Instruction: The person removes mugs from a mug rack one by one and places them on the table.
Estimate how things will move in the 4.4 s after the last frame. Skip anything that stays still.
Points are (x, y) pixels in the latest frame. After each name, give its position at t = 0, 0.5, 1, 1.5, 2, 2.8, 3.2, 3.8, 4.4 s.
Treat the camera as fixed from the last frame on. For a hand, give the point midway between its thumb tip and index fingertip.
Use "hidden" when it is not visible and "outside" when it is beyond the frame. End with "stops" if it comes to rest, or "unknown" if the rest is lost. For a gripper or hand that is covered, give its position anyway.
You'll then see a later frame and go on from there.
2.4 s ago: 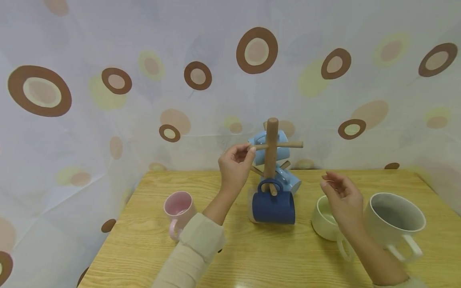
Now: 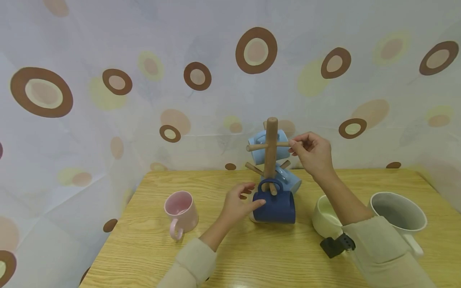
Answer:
dark blue mug: (274, 206) (274, 206) (274, 206) (274, 205) (272, 206) (274, 208) (275, 214) (270, 219) (267, 218)
left hand: (264, 190) (270, 196) (271, 197) (272, 203) (271, 203) (273, 206) (273, 212) (267, 216) (264, 216)
right hand: (293, 142) (294, 142) (295, 143) (295, 143) (294, 143) (294, 141) (293, 141) (294, 142) (304, 158)

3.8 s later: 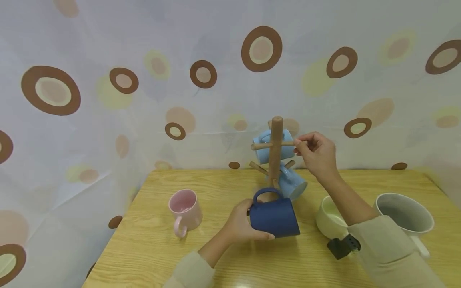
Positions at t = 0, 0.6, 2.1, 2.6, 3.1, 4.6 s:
dark blue mug: (274, 218) (272, 217) (271, 195) (276, 198) (278, 205) (277, 225)
left hand: (272, 215) (268, 215) (271, 195) (271, 196) (254, 186) (256, 216)
right hand: (299, 141) (309, 158) (281, 188) (284, 189) (287, 193) (284, 211)

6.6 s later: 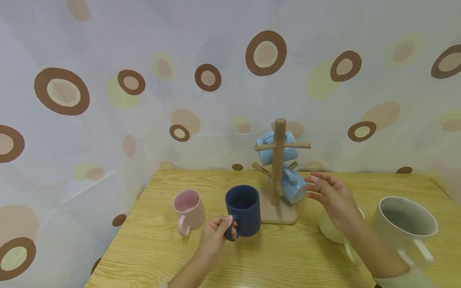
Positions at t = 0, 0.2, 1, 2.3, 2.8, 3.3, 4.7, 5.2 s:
dark blue mug: (243, 210) (238, 209) (232, 205) (224, 206) stops
left hand: (239, 219) (236, 217) (230, 213) (224, 211) (226, 213) (226, 215) (220, 218) (227, 204)
right hand: (313, 174) (314, 164) (303, 143) stops

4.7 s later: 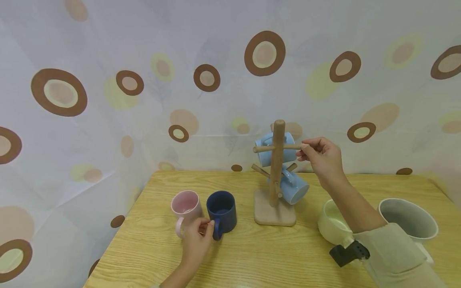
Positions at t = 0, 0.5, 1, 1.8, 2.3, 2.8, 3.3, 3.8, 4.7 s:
left hand: (219, 219) (226, 205) (247, 183) (262, 153) (267, 146) (267, 147) (268, 146) (267, 146) (263, 141)

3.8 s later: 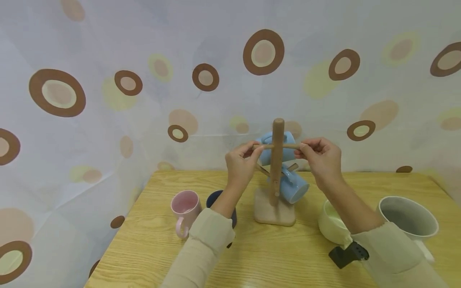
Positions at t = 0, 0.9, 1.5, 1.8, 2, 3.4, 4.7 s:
left hand: (266, 145) (262, 140) stops
right hand: (302, 144) (298, 149) (291, 151) (294, 153) (303, 156) (301, 180) unknown

